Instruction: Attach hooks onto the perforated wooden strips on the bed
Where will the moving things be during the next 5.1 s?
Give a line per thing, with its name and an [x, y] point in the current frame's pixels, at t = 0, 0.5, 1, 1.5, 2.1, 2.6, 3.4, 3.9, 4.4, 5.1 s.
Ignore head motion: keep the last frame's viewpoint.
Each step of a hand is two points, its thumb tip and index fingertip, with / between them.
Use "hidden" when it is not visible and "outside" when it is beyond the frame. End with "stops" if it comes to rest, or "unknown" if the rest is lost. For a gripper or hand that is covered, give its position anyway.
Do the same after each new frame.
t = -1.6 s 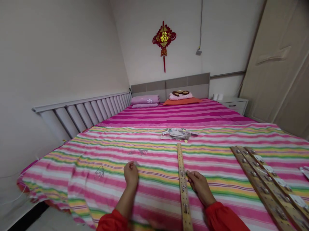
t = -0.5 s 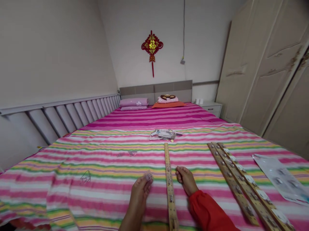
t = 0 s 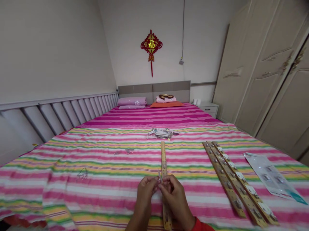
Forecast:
clear adhesive hook: [159, 179] [165, 179] [166, 181] [166, 184] [165, 182] [166, 163] [164, 157] stops
left hand: [159, 177]/[156, 179] [166, 181]/[162, 181] [166, 182]/[163, 180] [167, 186]/[166, 188] [165, 183]/[165, 183] [160, 164]/[158, 165] [162, 152]/[160, 158] [163, 155]/[160, 159] [160, 153]/[159, 159] [115, 153]/[114, 152]
right hand: [160, 183]/[162, 183] [167, 180]/[168, 183] [168, 180]/[168, 184] [170, 181]/[168, 176] [169, 178]/[169, 181] [169, 158]/[171, 163] [165, 154]/[168, 157] [165, 153]/[169, 157] [168, 151]/[171, 158] [168, 153]/[170, 159]

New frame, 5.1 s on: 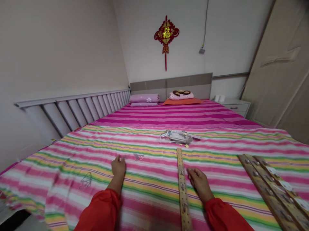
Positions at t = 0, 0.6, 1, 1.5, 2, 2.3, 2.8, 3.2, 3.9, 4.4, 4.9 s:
clear adhesive hook: [121, 157] [130, 165] [155, 182] [154, 183] [157, 183] [157, 182] [156, 183] [157, 182] [157, 183] [158, 188] [174, 188]
left hand: [123, 157]/[121, 156] [128, 167]/[127, 165] [152, 185]/[153, 182] [151, 185]/[154, 182] [153, 184]/[156, 182] [153, 184]/[156, 183] [154, 184]/[156, 183] [154, 184]/[156, 183] [154, 184]/[157, 184] [156, 187]/[157, 189] [173, 183]/[173, 192]
right hand: [188, 167]/[191, 175] [188, 166]/[191, 175] [197, 180]/[198, 190] [212, 212]/[214, 222] [212, 211]/[213, 220] [211, 210]/[212, 218] [213, 211]/[211, 218] [214, 211]/[211, 216] [214, 212]/[211, 218] [214, 216]/[214, 226] [196, 204]/[199, 210]

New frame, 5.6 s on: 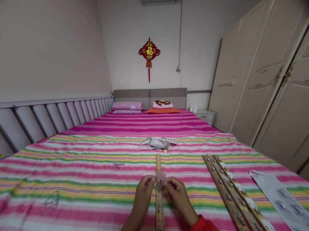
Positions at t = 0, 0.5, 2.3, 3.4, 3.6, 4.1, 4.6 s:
clear adhesive hook: [161, 182] [160, 164] [159, 177] stops
clear adhesive hook: [119, 166] [119, 166] [119, 166] [119, 166] [119, 166] [119, 167] [125, 169]
left hand: [156, 177]/[156, 181] [159, 164]/[157, 165] unknown
right hand: [162, 182]/[164, 186] [161, 165]/[163, 170] [168, 183]/[167, 184] [174, 199]/[172, 202] stops

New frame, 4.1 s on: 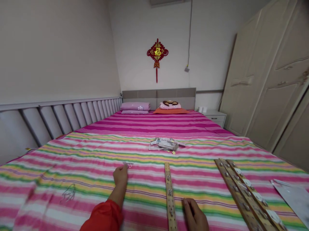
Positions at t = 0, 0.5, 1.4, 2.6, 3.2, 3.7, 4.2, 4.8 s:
clear adhesive hook: [128, 165] [135, 168] [149, 174] [171, 198] [175, 198] [170, 188] [168, 170] [168, 166]
right hand: [184, 200]/[182, 205] [185, 200]/[183, 206] [186, 201]/[186, 207] [169, 209]/[172, 210] [177, 199]/[178, 206] [172, 187]/[176, 195] [172, 168]/[173, 173] [171, 165]/[173, 168]

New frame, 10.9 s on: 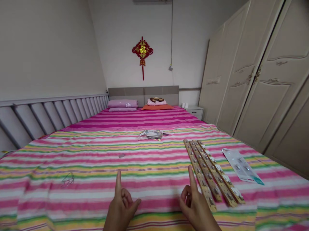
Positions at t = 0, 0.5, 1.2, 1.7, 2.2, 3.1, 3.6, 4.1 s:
perforated wooden strip: [196, 169] [196, 169] [199, 170] [199, 171] [176, 173] [151, 169] stops
clear adhesive hook: hidden hidden hidden hidden hidden hidden [147, 175] [138, 164]
left hand: [139, 195]/[116, 173] [146, 194]/[134, 175] [147, 189]/[146, 178] [146, 190]/[146, 179] [146, 190]/[147, 180] [149, 181]/[150, 183] [147, 165]/[147, 174] [139, 160]/[137, 167]
right hand: [181, 195]/[190, 168] [186, 206]/[184, 193] [212, 204]/[210, 207] [212, 201]/[207, 204] [183, 202]/[181, 211] [151, 191]/[147, 189] [151, 190]/[146, 193] [152, 191]/[147, 193]

